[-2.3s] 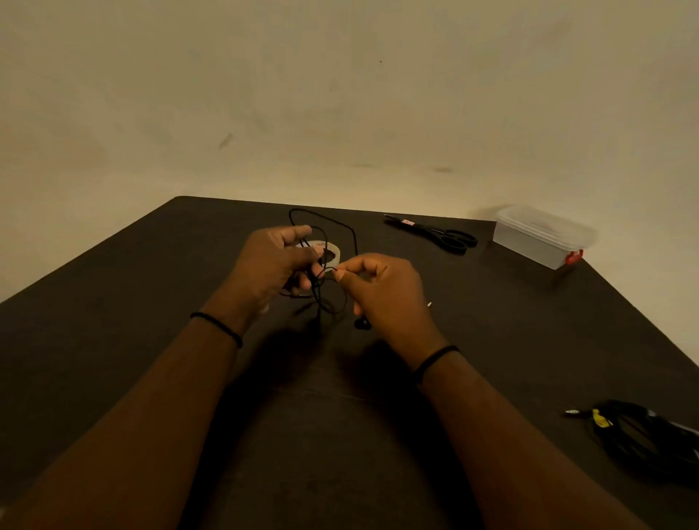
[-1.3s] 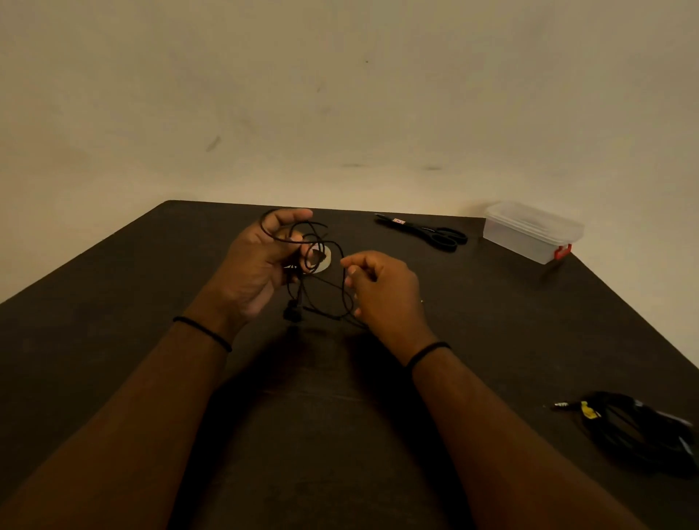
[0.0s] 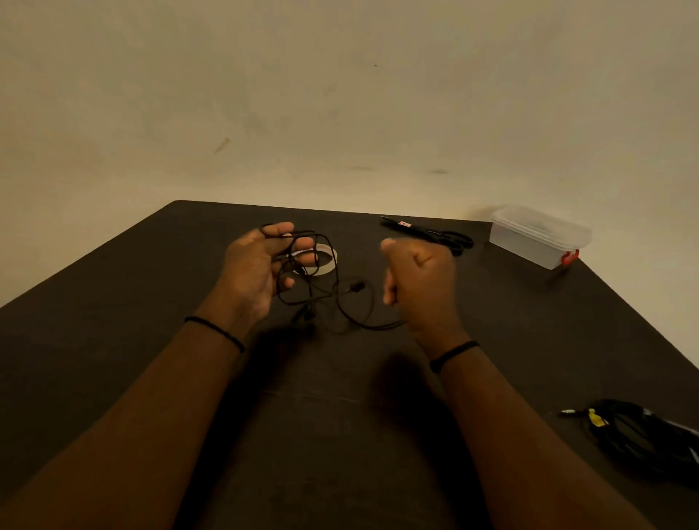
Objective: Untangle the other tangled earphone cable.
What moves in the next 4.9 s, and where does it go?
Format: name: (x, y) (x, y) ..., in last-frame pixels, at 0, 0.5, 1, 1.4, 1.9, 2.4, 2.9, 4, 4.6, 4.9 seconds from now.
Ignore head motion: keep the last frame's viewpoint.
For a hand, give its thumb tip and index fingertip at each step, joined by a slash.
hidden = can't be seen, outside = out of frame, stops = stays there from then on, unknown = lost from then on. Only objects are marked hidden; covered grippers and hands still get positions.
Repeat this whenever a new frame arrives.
black wired earphones: (318, 280) (320, 261) (320, 261) (324, 258) (342, 273) (336, 281) (342, 280) (320, 276) (317, 269) (322, 266)
left hand: (287, 237)/(292, 224) (302, 227)/(311, 211) (299, 224)/(306, 208) (312, 241)/(313, 213) (326, 253)/(344, 218) (334, 267)/(333, 215) (325, 255)/(326, 221) (295, 242)/(276, 207) (288, 228)/(271, 184) (300, 231)/(286, 185)
right hand: (390, 239)/(395, 277) (315, 287)/(322, 287) (341, 279)/(337, 278) (347, 267)/(349, 267) (346, 264)/(347, 251) (340, 272)/(342, 259) (347, 274)/(345, 264) (333, 275)/(345, 267) (325, 281)/(341, 280) (343, 261)/(340, 268)

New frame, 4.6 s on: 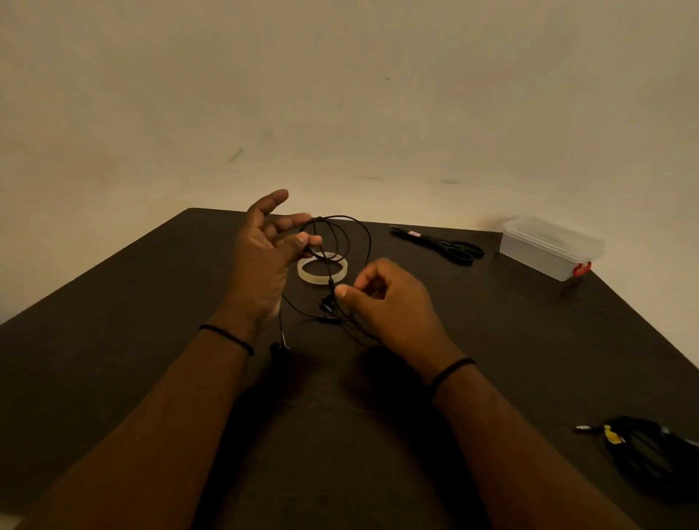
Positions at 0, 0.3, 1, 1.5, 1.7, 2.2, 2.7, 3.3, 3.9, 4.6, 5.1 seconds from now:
black wired earphones: (330, 279) (334, 276) (373, 298) (365, 277) (375, 225) (396, 53) (372, 236) (376, 318) (337, 302) (365, 307) (354, 294)
left hand: (301, 238)/(285, 195) (313, 242)/(300, 197) (355, 254)/(385, 262) (360, 259)/(366, 229) (361, 211)/(354, 170) (274, 103)/(283, 111) (313, 191)/(333, 190) (369, 299)/(357, 280) (323, 226)/(324, 246) (341, 257)/(344, 256) (331, 253)/(337, 253)
right hand: (337, 291)/(353, 290) (356, 272)/(352, 279) (412, 234)/(400, 254) (411, 176)/(400, 197) (415, 77)/(418, 110) outside (420, 103)/(428, 138) (394, 254)/(395, 277) (339, 294)/(341, 259) (377, 264)/(365, 277) (361, 268)/(367, 265)

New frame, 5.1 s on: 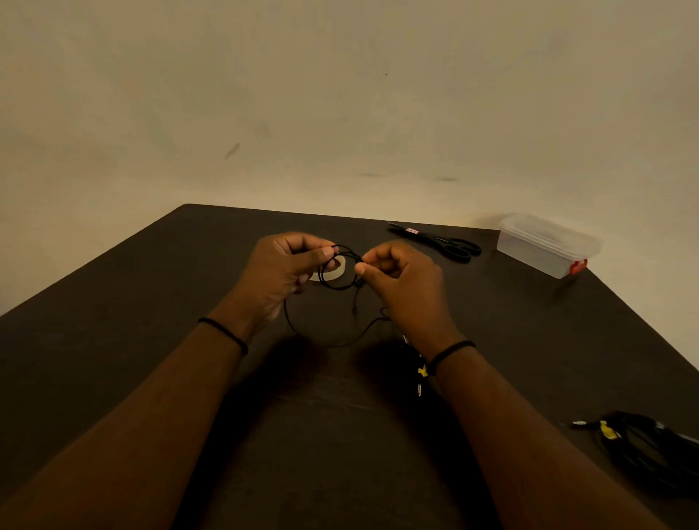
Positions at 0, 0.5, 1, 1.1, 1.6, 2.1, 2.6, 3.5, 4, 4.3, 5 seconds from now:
black wired earphones: (352, 291) (345, 286) (342, 288) (341, 280) (340, 277) (336, 280) (346, 279) (353, 290) (351, 247) (299, 293) (361, 304)
left hand: (328, 250)/(334, 249) (294, 252)/(305, 255) (301, 260)/(301, 258) (292, 263)/(292, 261) (285, 270)/(294, 264) (293, 230)/(299, 235) (271, 261)/(284, 254) (270, 240)/(285, 239) (356, 83)/(388, 133) (358, 48)/(375, 74) (345, 23)/(362, 12)
right hand: (359, 265)/(365, 261) (401, 238)/(400, 232) (394, 224)/(359, 219) (433, 215)/(410, 222) (425, 216)/(428, 286) (373, 239)/(365, 259) (467, 222)/(457, 221) (416, 152)/(390, 171) (403, 31)/(387, 51) (453, 41)/outside (463, 95)/(409, 70)

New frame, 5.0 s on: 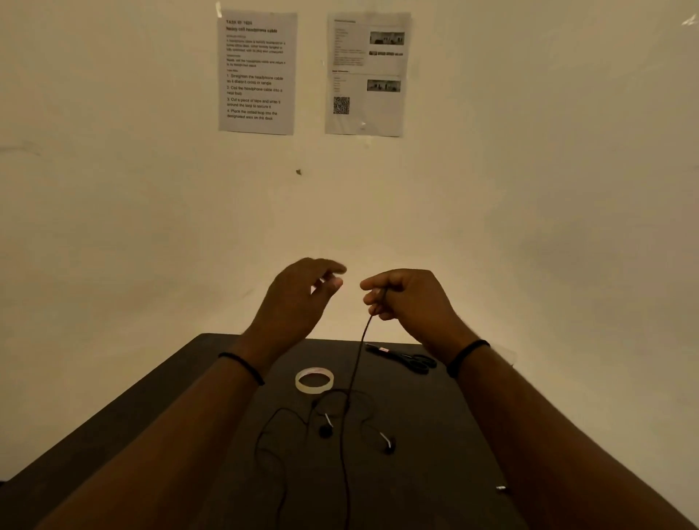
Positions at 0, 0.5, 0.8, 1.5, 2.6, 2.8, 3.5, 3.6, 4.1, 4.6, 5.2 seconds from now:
black wired earphones: (347, 399) (367, 412) (364, 407) (352, 302) (332, 292) (319, 297) (346, 316) (338, 304) (315, 296) (333, 373) (359, 315)
left hand: (337, 276)/(343, 268) (348, 282)/(361, 286) (350, 283)/(353, 294) (183, 329)/(179, 331) (270, 279)/(273, 286) (216, 282)/(224, 286) (338, 313)/(340, 318) (311, 296)/(313, 297) (208, 288)/(216, 285) (360, 304)/(363, 300) (355, 302)/(347, 309)
right hand: (387, 298)/(363, 290) (378, 292)/(374, 294) (370, 279)/(367, 282) (396, 284)/(396, 294) (382, 296)/(384, 301) (396, 297)/(398, 305) (357, 312)/(354, 315) (366, 310)/(363, 313) (398, 302)/(398, 307) (360, 300)/(363, 312) (368, 316)/(367, 319)

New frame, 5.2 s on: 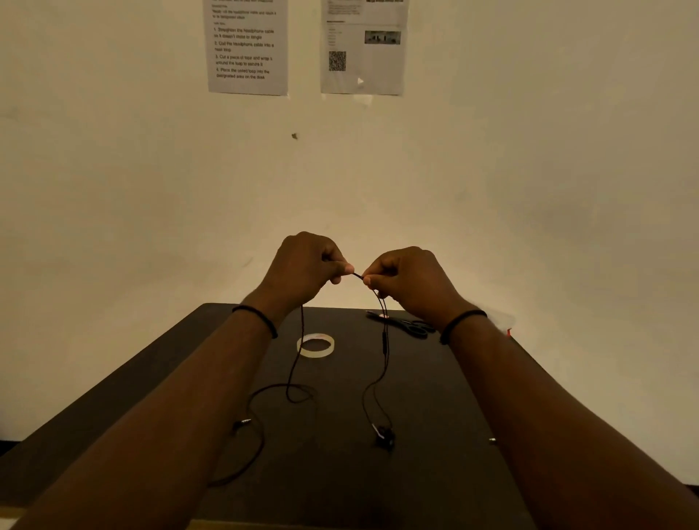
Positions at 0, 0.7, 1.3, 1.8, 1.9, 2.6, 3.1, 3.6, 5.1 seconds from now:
black wired earphones: (356, 276) (361, 266) (360, 260) (339, 302) (339, 308) (368, 262) (350, 264) (365, 287) (338, 368)
left hand: (352, 264)/(345, 271) (348, 169)/(336, 177) (333, 174)/(320, 183) (356, 208)/(344, 212) (361, 217)/(350, 221) (354, 210)/(340, 216) (316, 189)/(311, 201) (363, 256)/(349, 262) (373, 307)/(368, 313)
right hand: (365, 278)/(364, 281) (377, 285)/(374, 293) (399, 339)/(399, 349) (407, 336)/(404, 347) (394, 290)/(387, 302) (389, 292)/(378, 305) (400, 361)/(395, 375) (405, 375)/(412, 355) (411, 381)/(417, 354)

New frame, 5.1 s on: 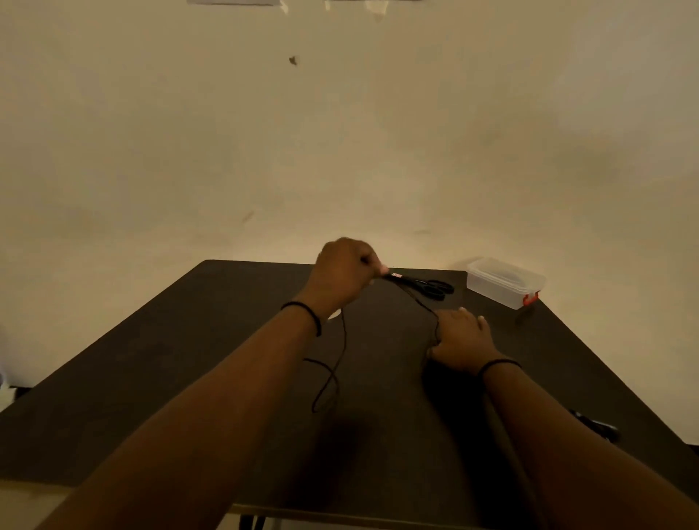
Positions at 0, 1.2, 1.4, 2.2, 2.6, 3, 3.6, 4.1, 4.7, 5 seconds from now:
black wired earphones: (345, 333) (334, 367) (334, 364) (336, 348) (336, 360) (337, 364) (377, 320) (352, 341) (362, 319) (356, 347)
left hand: (386, 266)/(380, 273) (203, 326)/(204, 343) (196, 329)/(200, 343) (333, 296)/(345, 309) (331, 289)/(348, 292) (330, 300)/(346, 304) (310, 299)/(328, 289) (337, 293)/(345, 313) (287, 273)/(301, 265) (314, 292)/(325, 307)
right hand: (426, 348)/(434, 318) (194, 395)/(216, 397) (192, 394)/(204, 394) (345, 286)/(347, 284) (359, 288)/(353, 290) (354, 294)/(349, 296) (318, 330)/(308, 333) (353, 293)/(347, 287) (312, 341)/(297, 341) (344, 298)/(331, 307)

